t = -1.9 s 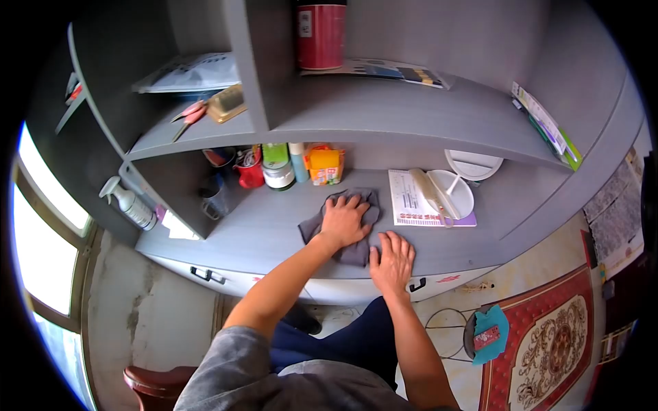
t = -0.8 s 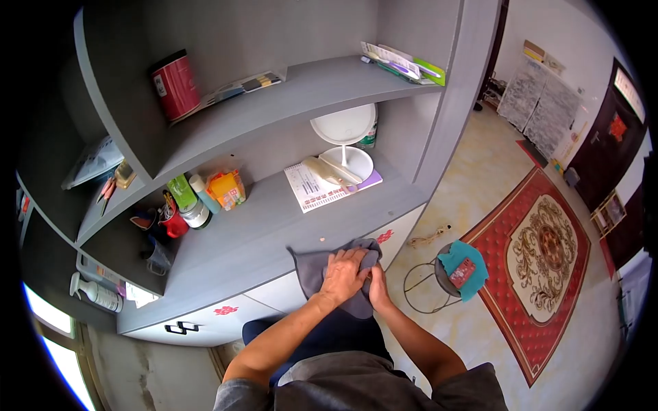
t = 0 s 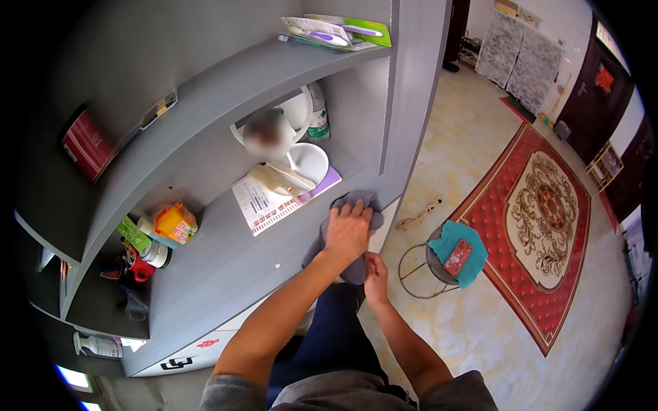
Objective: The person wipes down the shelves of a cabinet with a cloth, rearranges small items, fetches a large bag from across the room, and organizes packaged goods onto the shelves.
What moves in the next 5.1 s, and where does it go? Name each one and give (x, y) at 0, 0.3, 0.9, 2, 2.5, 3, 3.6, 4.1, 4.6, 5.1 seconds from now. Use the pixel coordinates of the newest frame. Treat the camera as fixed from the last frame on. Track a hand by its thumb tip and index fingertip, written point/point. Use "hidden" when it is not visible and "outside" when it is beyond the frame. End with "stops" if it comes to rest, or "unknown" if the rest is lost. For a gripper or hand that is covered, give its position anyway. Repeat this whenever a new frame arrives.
gray and blue cleaning cloth: (347, 234) (381, 209) (200, 331) (96, 226) (133, 162) (234, 80) (259, 65) (261, 65) (288, 55) (290, 41)
bunch of packaged toothbrushes: (335, 33) (335, 33) (335, 33) (335, 33) (311, 35) (299, 40) (324, 30) (347, 16) (338, 19) (385, 56)
left hand: (371, 231)/(369, 211) (398, 202)/(394, 187) (208, 342)/(184, 300) (104, 208)/(92, 197) (156, 166)/(149, 121) (253, 49)/(243, 45) (279, 39)/(274, 29) (269, 40)/(252, 33) (300, 31)/(284, 25) (308, 27)/(297, 25)
right hand: (365, 262)/(361, 258) (368, 268)/(367, 264) (329, 288)/(325, 288) (300, 39)/outside (322, 46)/(338, 25) (336, 50)/(327, 19) (366, 48)/(345, 8) (378, 36)/outside (364, 54)/(341, 13) (445, 93)/(431, 59)

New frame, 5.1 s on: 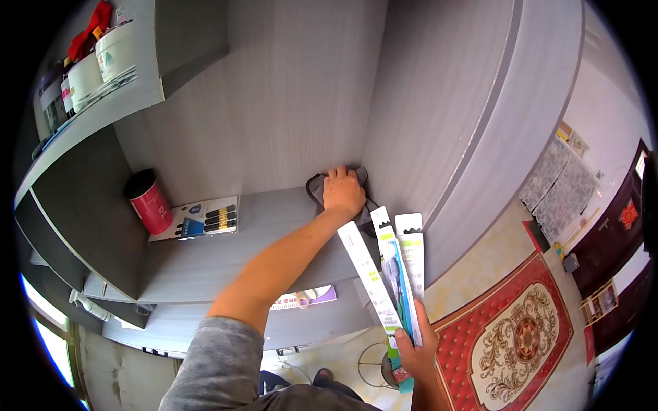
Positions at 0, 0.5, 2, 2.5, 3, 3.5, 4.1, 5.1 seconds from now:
gray and blue cleaning cloth: (339, 195) (350, 311) (560, 69) (405, 278) (349, 357) (327, 358) (294, 340) (315, 101)
bunch of packaged toothbrushes: (391, 272) (449, 281) (583, 274) (537, 273) (372, 193) (356, 207) (355, 214) (353, 218)
left hand: (358, 188)/(350, 178) (378, 287)/(392, 265) unknown
right hand: (399, 332)/(410, 302) (451, 357)/(465, 309) (531, 359)/(566, 322) (486, 365)/(528, 323) (379, 254)/(374, 217) (341, 248)/(357, 213) (355, 255)/(358, 232) (320, 81)/(368, 54)

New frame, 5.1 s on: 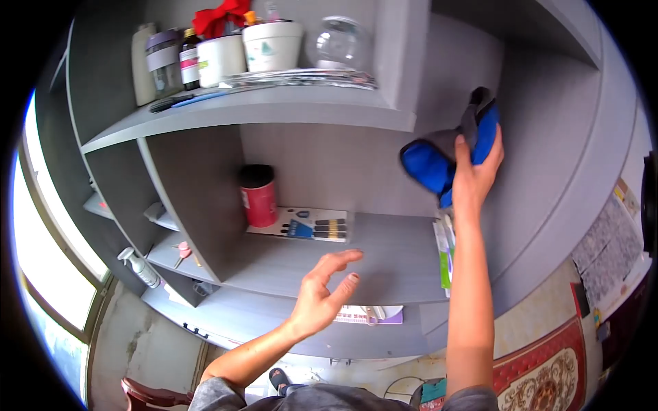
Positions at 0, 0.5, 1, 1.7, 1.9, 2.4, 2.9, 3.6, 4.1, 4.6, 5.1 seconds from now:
gray and blue cleaning cloth: (454, 152) (346, 159) (346, 155) (204, 210) (216, 266) (194, 229) (194, 304) (206, 311) (210, 301) (171, 299) (198, 307)
frosted plastic pouch with black lettering: (161, 216) (161, 216) (161, 216) (161, 216) (161, 216) (161, 216) (161, 216) (161, 216) (170, 202) (130, 224) (178, 319)
left hand: (354, 277)/(359, 255) (256, 261)/(260, 251) (249, 259)/(253, 249) (158, 243)/(179, 213) (147, 238)/(179, 207) (145, 261)/(163, 239) (227, 329)/(185, 295) (214, 314)/(195, 301) (208, 305)/(205, 298) (158, 303)/(166, 288) (166, 320)/(173, 316)
right hand: (463, 138)/(496, 123) (323, 137)/(346, 116) (348, 167)/(326, 151) (198, 206)/(223, 178) (214, 251)/(227, 233) (193, 234)/(207, 192) (185, 324)/(187, 293) (157, 247)/(152, 223) (178, 204)/(180, 197) (137, 216)/(145, 224) (193, 320)/(193, 320)

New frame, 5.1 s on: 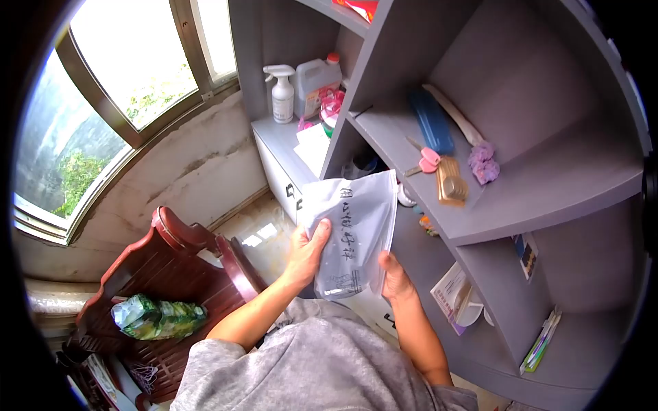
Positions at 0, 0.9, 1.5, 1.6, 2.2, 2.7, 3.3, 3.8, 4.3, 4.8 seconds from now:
gray and blue cleaning cloth: (375, 225) (379, 237) (364, 250) (400, 293) (402, 307) (422, 300) (406, 337) (374, 324) (355, 260) (333, 226)
frosted plastic pouch with black lettering: (350, 234) (412, 284) (401, 295) (421, 287) (417, 285) (422, 300) (437, 294) (430, 272) (409, 241) (409, 241)
left hand: (326, 222)/(331, 213) (375, 246)/(380, 231) (368, 249)/(365, 239) (388, 304)/(395, 280) (397, 323)/(404, 300) (416, 296)/(420, 274) (395, 346)/(413, 329) (377, 330)/(381, 311) (355, 263)/(356, 245) (332, 234)/(338, 207)
right hand: (374, 251)/(356, 236) (424, 288)/(413, 282) (411, 303)/(404, 295) (421, 294)/(415, 286) (419, 304)/(410, 288) (425, 307)/(408, 292) (456, 305)/(441, 288) (421, 290)/(442, 272) (414, 253)/(417, 248) (439, 171)/(450, 153)

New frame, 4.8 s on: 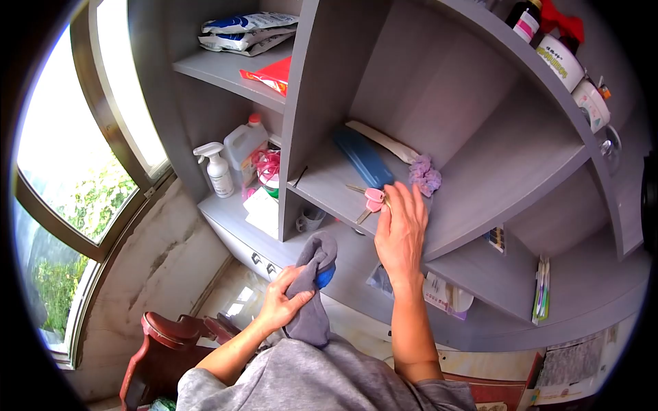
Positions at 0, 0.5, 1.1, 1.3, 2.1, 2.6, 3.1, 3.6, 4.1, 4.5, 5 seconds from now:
gray and blue cleaning cloth: (311, 288) (308, 282) (310, 283) (309, 281) (332, 233) (299, 285) (284, 310) (347, 322) (349, 339) (339, 369) (280, 369)
amber plastic case: hidden hidden (403, 208) (388, 226) (362, 256) (344, 258) (313, 296) (370, 306) (367, 302) hidden hidden
pink-headed keys: (373, 199) (370, 211) (412, 191) (392, 204) (352, 214) (323, 221) (287, 282) (365, 276) (369, 291) (329, 326) (268, 347)
left hand: (314, 295)/(309, 269) (309, 285)/(310, 268) (308, 285)/(312, 272) (309, 282)/(312, 271) (326, 266)/(323, 221) (303, 307)/(275, 271) (264, 288)/(276, 275) (351, 334)/(341, 317) (347, 353)/(344, 334) (326, 340)/(328, 336) (254, 346)/(265, 346)
right hand: (387, 209)/(391, 188) (370, 209)/(375, 200) (423, 174)/(420, 173) (402, 191)/(400, 190) (368, 242)/(344, 209) (376, 235)/(330, 222) (318, 272)/(302, 262) (370, 284)/(348, 280) (379, 284)/(354, 281) (337, 322)/(324, 312) (287, 300)/(283, 293)

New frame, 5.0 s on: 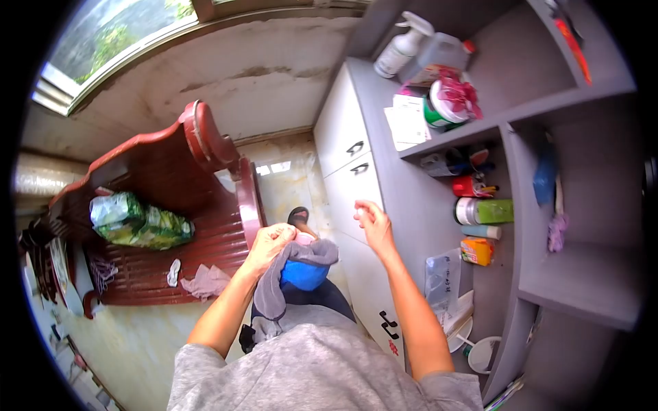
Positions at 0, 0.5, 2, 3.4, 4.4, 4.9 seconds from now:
gray and blue cleaning cloth: (296, 272) (266, 251) (290, 209) (310, 247) (403, 192) (434, 188)
pink-headed keys: (302, 238) (266, 216) hidden hidden hidden hidden
white cabinet door with black handle: (353, 200) (351, 202) (338, 246) (376, 206) hidden hidden
left hand: (294, 228)/(303, 236) (250, 214)/(265, 215) (281, 177)/(288, 177) (276, 211)/(318, 210) (409, 171)/(426, 171) (439, 165)/(454, 173)
right hand: (360, 210)/(360, 200) (335, 186)/(347, 171) (300, 269)/(302, 263) (383, 217)/(376, 222) (509, 136)/(526, 130) (553, 181)/(567, 181)

